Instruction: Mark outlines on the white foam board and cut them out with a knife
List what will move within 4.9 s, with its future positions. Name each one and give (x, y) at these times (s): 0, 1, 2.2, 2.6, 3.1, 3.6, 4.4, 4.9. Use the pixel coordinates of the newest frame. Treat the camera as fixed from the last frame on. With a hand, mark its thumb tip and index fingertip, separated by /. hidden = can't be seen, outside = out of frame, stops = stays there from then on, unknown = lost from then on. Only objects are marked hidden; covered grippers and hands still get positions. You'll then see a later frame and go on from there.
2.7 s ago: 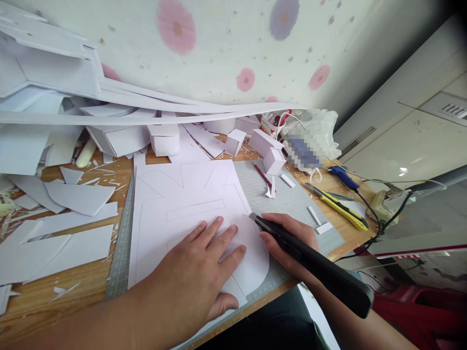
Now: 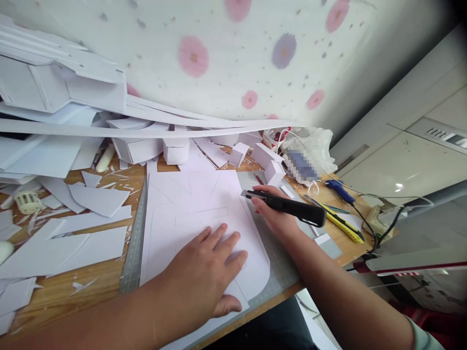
black utility knife: (286, 206) (277, 210) (273, 212) (282, 226) (318, 284) outside (378, 329) (280, 293)
left hand: (242, 307)/(245, 257) (246, 305)/(245, 254) (245, 308)/(243, 256) (244, 308)/(244, 255) (241, 303)/(246, 255) (240, 317)/(245, 254) unknown
right hand: (254, 200)/(255, 191) (247, 199)/(248, 191) (245, 202)/(245, 194) (252, 214)/(251, 207) (271, 254)/(267, 242) (288, 292)/(284, 275) (301, 276)/(301, 259) (263, 250)/(255, 235)

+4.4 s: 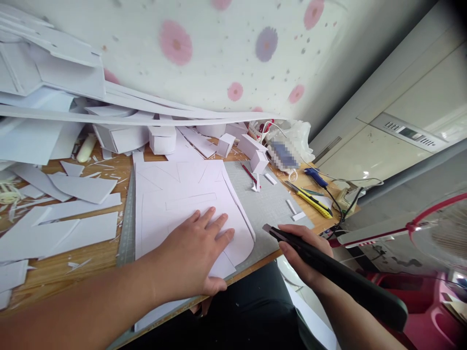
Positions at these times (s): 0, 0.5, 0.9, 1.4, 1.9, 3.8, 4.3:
black utility knife: (332, 271) (263, 260) (265, 255) (284, 237) (312, 242) (263, 241) (263, 260)
white foam board with pencil outlines: (188, 220) (188, 220) (188, 220) (192, 221) (195, 218) hidden (180, 198)
thin curved foam strip: (239, 201) (237, 196) (238, 198) (249, 194) (267, 201) (305, 227) (305, 227)
right hand: (279, 244)/(279, 230) (249, 228)/(242, 216) (260, 229)/(248, 214) (275, 218)/(265, 206) (292, 221)/(284, 212) (257, 214)/(244, 200) (250, 217)/(246, 221)

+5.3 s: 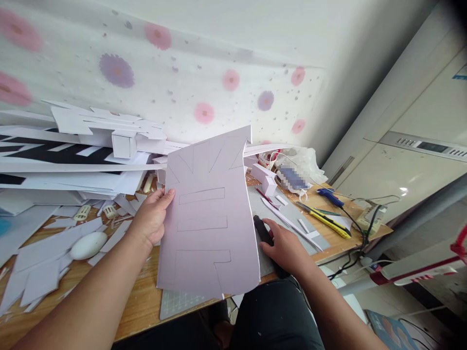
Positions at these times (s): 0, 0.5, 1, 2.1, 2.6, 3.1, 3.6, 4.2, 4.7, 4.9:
black utility knife: (267, 240) (272, 259) (256, 265) (259, 271) (266, 257) (270, 254) (270, 258) (269, 263) (267, 271) (271, 256)
white foam board with pencil outlines: (207, 218) (206, 219) (201, 231) (204, 239) (209, 248) (213, 254) (212, 258) (212, 252) (211, 252) (213, 257)
left hand: (180, 191)/(175, 192) (181, 189)/(176, 192) (179, 186)/(182, 192) (181, 189)/(179, 197) (185, 191)/(185, 199) stops
right hand: (265, 243)/(263, 222) (272, 281)/(253, 247) (259, 298)/(240, 252) (262, 303)/(245, 262) (265, 279)/(252, 251) (270, 278)/(255, 251) (269, 287)/(255, 256) (269, 290)/(255, 260) (270, 308)/(254, 268) (270, 281)/(257, 254)

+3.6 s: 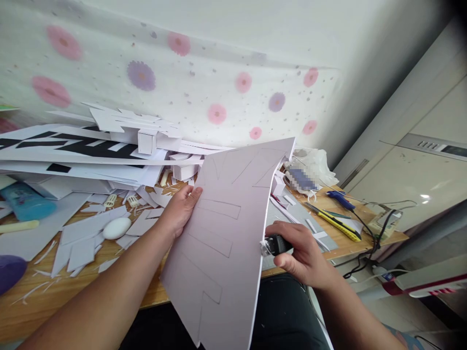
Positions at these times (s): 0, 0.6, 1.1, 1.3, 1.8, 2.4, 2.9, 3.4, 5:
black utility knife: (277, 245) (277, 249) (275, 256) (279, 243) (280, 230) (275, 245) (279, 235) (280, 241) (306, 236)
white foam board with pencil outlines: (223, 246) (223, 240) (222, 241) (224, 245) (223, 245) (219, 239) (222, 246) (221, 246) (204, 240)
right hand: (276, 267)/(264, 244) (276, 269)/(263, 247) (277, 283)/(262, 255) (278, 263)/(265, 242) (278, 246)/(269, 232) (278, 262)/(263, 244) (276, 254)/(266, 236) (279, 255)/(267, 238) (304, 213)/(297, 211)

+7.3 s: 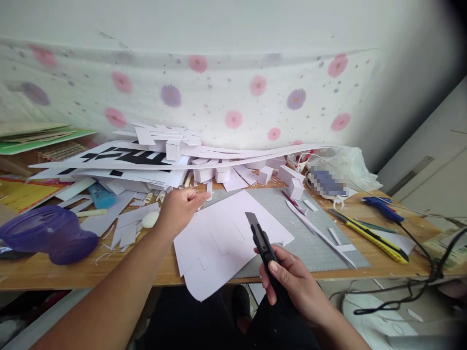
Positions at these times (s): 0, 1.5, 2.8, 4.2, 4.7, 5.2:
black utility knife: (270, 262) (248, 230) hidden hidden hidden (234, 221)
left hand: (211, 195)/(192, 210) (205, 227)/(206, 233) unknown
right hand: (268, 261)/(257, 257) (248, 241)/(242, 223) (308, 221)/(299, 214) (339, 164)/(334, 163) (345, 208)/(341, 211) (305, 230)/(298, 224)

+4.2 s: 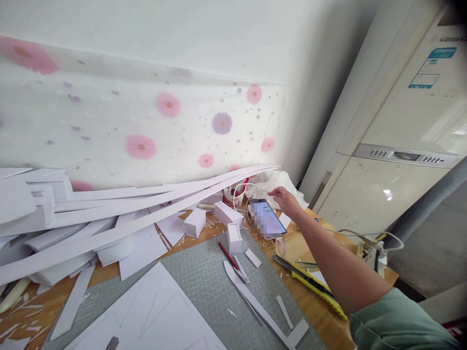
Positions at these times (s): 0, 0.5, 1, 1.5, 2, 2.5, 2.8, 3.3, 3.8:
right hand: (274, 197)/(270, 195) (290, 277)/(286, 279) outside outside outside outside outside outside outside

